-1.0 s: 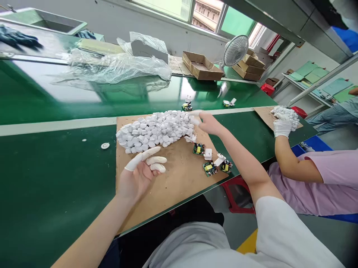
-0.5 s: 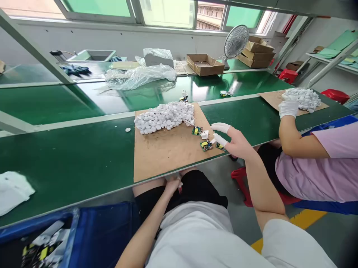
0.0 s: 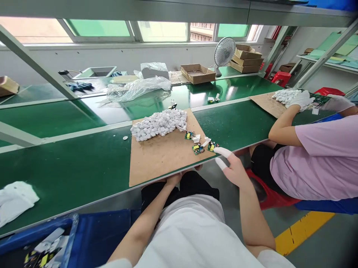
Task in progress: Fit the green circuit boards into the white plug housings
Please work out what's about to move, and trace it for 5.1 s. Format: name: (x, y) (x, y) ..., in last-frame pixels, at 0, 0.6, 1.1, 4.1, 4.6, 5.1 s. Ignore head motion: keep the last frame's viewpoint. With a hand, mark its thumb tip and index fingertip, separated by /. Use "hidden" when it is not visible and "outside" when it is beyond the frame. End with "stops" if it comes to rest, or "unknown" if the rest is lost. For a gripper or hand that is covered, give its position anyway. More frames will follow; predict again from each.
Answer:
green circuit board with white plug: (190, 136) (184, 132) (156, 158) hidden (153, 127) (167, 129)
right hand: (215, 157)/(211, 148) (184, 136)/(181, 130) (160, 153)/(152, 153) unknown

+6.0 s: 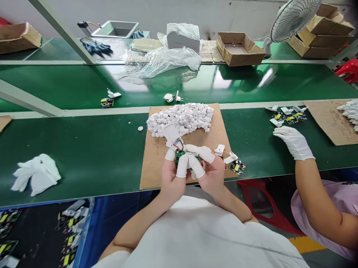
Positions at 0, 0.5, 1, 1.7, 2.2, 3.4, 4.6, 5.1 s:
green circuit board with white plug: (185, 156) (190, 158) (192, 157) (190, 159) (192, 162) (188, 164) (187, 160) (186, 161)
white putty piece: (189, 160) (194, 160) (196, 160) (192, 162) (195, 166) (191, 168) (194, 165) (190, 167)
left hand: (188, 153)/(187, 149) (190, 155)/(192, 150) (197, 162)/(196, 147) (188, 161)/(200, 149) (191, 168)/(203, 153) (186, 161)/(197, 153) (189, 161)/(201, 157) (185, 165)/(199, 159)
right hand: (191, 158)/(182, 148) (189, 163)/(184, 147) (199, 159)/(185, 146) (191, 173)/(183, 148) (190, 166)/(186, 161) (185, 174)/(181, 164) (191, 161)/(187, 163) (182, 162)/(184, 163)

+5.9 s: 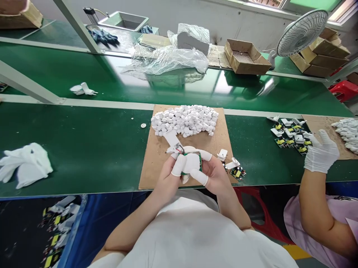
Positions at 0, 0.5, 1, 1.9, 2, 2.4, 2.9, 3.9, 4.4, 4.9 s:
green circuit board with white plug: (190, 160) (191, 161) (171, 168) (138, 163) (139, 163) (146, 162) (148, 165) (143, 178) (160, 187) (172, 176)
white putty piece: hidden hidden hidden hidden hidden (182, 140) (173, 162) (177, 169) (178, 176) (180, 176)
left hand: (185, 152)/(194, 154) (191, 165)/(193, 143) (165, 162)/(168, 154) (140, 155)/(146, 145) (143, 154)/(149, 145) (155, 157)/(157, 148) (174, 164)/(169, 155) (177, 166)/(177, 155) (180, 170)/(182, 158) (173, 164)/(181, 158)
right hand: (186, 177)/(179, 153) (188, 173)/(180, 153) (170, 176)/(161, 155) (195, 136)/(190, 139) unknown

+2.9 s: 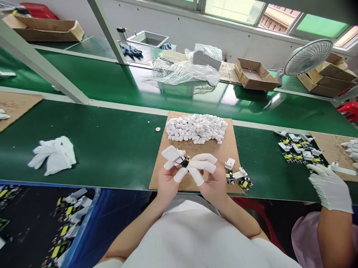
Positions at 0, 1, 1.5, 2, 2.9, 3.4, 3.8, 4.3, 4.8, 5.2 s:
green circuit board with white plug: (184, 162) (194, 167) (206, 175) (207, 171) (207, 170) (215, 151) (236, 107) (223, 114) stops
green circuit board with white plug: (229, 176) (229, 176) (229, 176) (229, 176) (229, 176) (229, 176) (229, 176) (229, 177) (226, 174) (192, 158)
white putty piece: (190, 165) (195, 170) (196, 177) (196, 177) (193, 172) (202, 158) hidden hidden hidden hidden
left hand: (190, 166)/(184, 158) (195, 167)/(193, 158) (199, 171)/(198, 162) (193, 165)/(195, 161) (199, 157)/(193, 155) (191, 159)/(196, 163) (167, 158)/(176, 155) (222, 192)/(231, 180) (226, 183)/(231, 181) (188, 154)/(187, 153)
right hand: (188, 167)/(186, 170) (194, 175)/(192, 170) (194, 184)/(196, 167) (193, 190)/(192, 182) (191, 180)/(193, 162) (208, 165)/(199, 145) (224, 107)/(224, 105) (224, 126)/(219, 120) (217, 138)/(214, 134) (220, 137)/(216, 132)

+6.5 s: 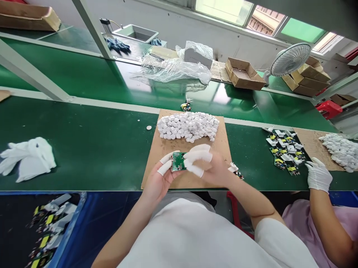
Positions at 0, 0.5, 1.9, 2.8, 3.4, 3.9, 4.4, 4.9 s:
green circuit board with white plug: (178, 161) (188, 159) (189, 169) (188, 166) (191, 168) (191, 170) (185, 168) (192, 165)
white putty piece: (187, 159) (188, 166) (189, 174) (187, 172) (186, 174) (190, 175) (185, 170) (190, 168)
left hand: (175, 158)/(177, 153) (187, 163)/(185, 152) (193, 172)/(200, 166) (191, 166)/(187, 171) (189, 165)/(183, 170) (196, 179)/(193, 167) (185, 162)/(184, 160) (190, 165)/(188, 160)
right hand: (188, 162)/(184, 162) (187, 163)/(189, 152) (185, 170)/(180, 163) (184, 174)/(182, 158) (184, 175)/(185, 163) (190, 171)/(183, 168) (203, 166)/(201, 159) (191, 167)/(187, 160)

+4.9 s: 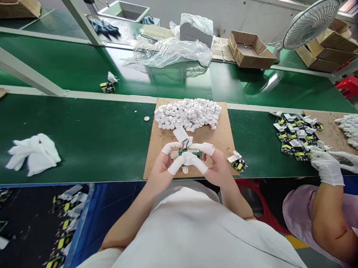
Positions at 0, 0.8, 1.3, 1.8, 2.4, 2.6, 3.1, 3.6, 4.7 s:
green circuit board with white plug: (189, 156) (192, 157) (190, 166) (192, 187) (188, 209) (185, 202) (176, 189) (180, 185) (180, 186)
white putty piece: (189, 159) (193, 160) (192, 170) (193, 189) (189, 212) (187, 205) (176, 190) (180, 185) (180, 186)
left hand: (188, 155)/(187, 149) (199, 163)/(194, 157) (198, 167)/(194, 159) (199, 197)/(196, 179) (197, 215)/(190, 197) (194, 208)/(188, 189) (178, 192)/(181, 173) (184, 189)/(188, 169) (181, 186)/(187, 172)
right hand: (189, 157)/(185, 150) (188, 155)/(185, 155) (197, 164)/(186, 166) (191, 184)/(191, 184) (191, 214)/(183, 201) (192, 205)/(182, 197) (177, 196)/(170, 183) (181, 189)/(174, 177) (171, 201)/(174, 175)

